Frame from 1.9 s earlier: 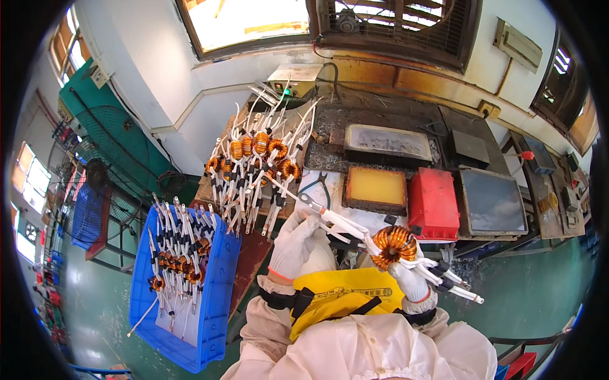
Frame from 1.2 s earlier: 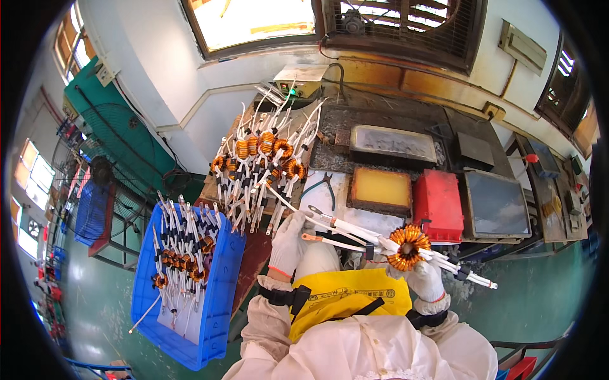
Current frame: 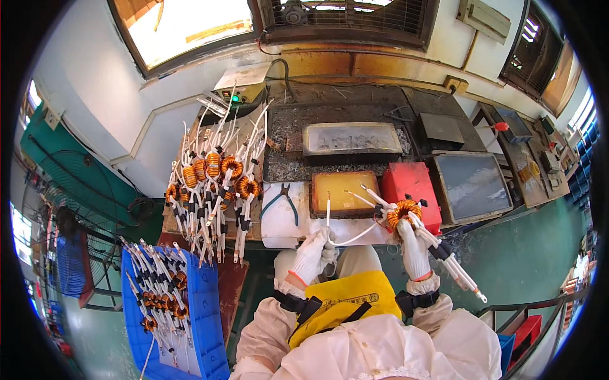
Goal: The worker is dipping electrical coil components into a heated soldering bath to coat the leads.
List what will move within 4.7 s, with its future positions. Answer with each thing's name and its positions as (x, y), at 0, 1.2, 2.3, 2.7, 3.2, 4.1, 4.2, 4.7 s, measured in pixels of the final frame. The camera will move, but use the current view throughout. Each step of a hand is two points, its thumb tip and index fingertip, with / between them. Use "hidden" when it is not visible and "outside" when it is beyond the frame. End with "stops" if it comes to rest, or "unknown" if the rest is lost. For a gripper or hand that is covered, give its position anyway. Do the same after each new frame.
copper toroidal coil with white leads: (404, 216) (399, 211) (398, 152) (395, 152) (392, 152) (387, 152) stops
left hand: (324, 228)/(330, 239) (324, 225)/(331, 232) (352, 171)/(356, 177) (351, 167)/(357, 172) (349, 163)/(353, 169) (327, 159)/(334, 163) (326, 159)/(333, 163) unknown
right hand: (401, 221)/(399, 214) (399, 213)/(395, 210) (413, 141)/(401, 146) (408, 140)/(398, 145) (405, 141)/(397, 145) (390, 144)/(386, 148) (388, 144)/(385, 148) (381, 145)/(380, 149)

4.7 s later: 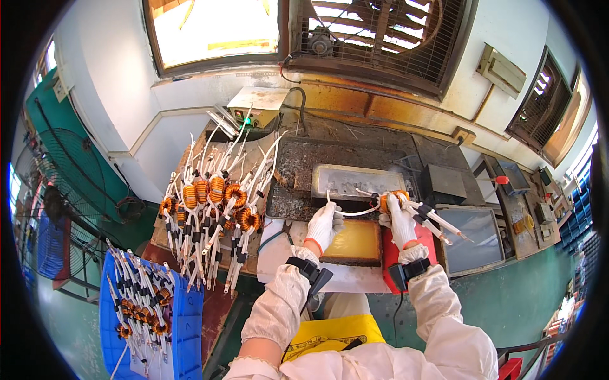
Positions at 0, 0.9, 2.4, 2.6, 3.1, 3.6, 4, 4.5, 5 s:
copper toroidal coil with white leads: (393, 201) (392, 202) (402, 206) (404, 207) (412, 221) (387, 244) (356, 245) (320, 238) (304, 237)
right hand: (390, 196)/(388, 199) (390, 196)/(390, 200) (399, 201)/(397, 203) (400, 203)/(398, 205) (419, 217)/(409, 214) (402, 244)/(379, 238) (379, 251)/(368, 246) (357, 255)/(342, 258) (321, 280)/(321, 270)

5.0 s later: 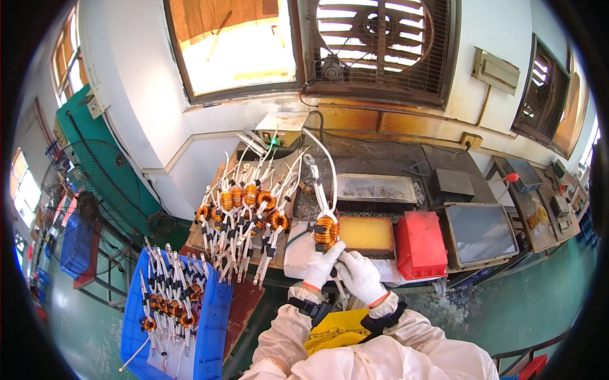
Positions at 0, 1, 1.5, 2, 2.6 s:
copper toroidal coil with white leads: (325, 231) (314, 232) (255, 191) (237, 194) (238, 192)
left hand: (341, 245)/(339, 245) (316, 246)/(306, 232) (263, 206)/(248, 192) (235, 194)/(226, 200) (245, 204)/(223, 186)
right hand: (340, 266)/(340, 257) (399, 241)/(398, 239) (417, 236)/(414, 236) stops

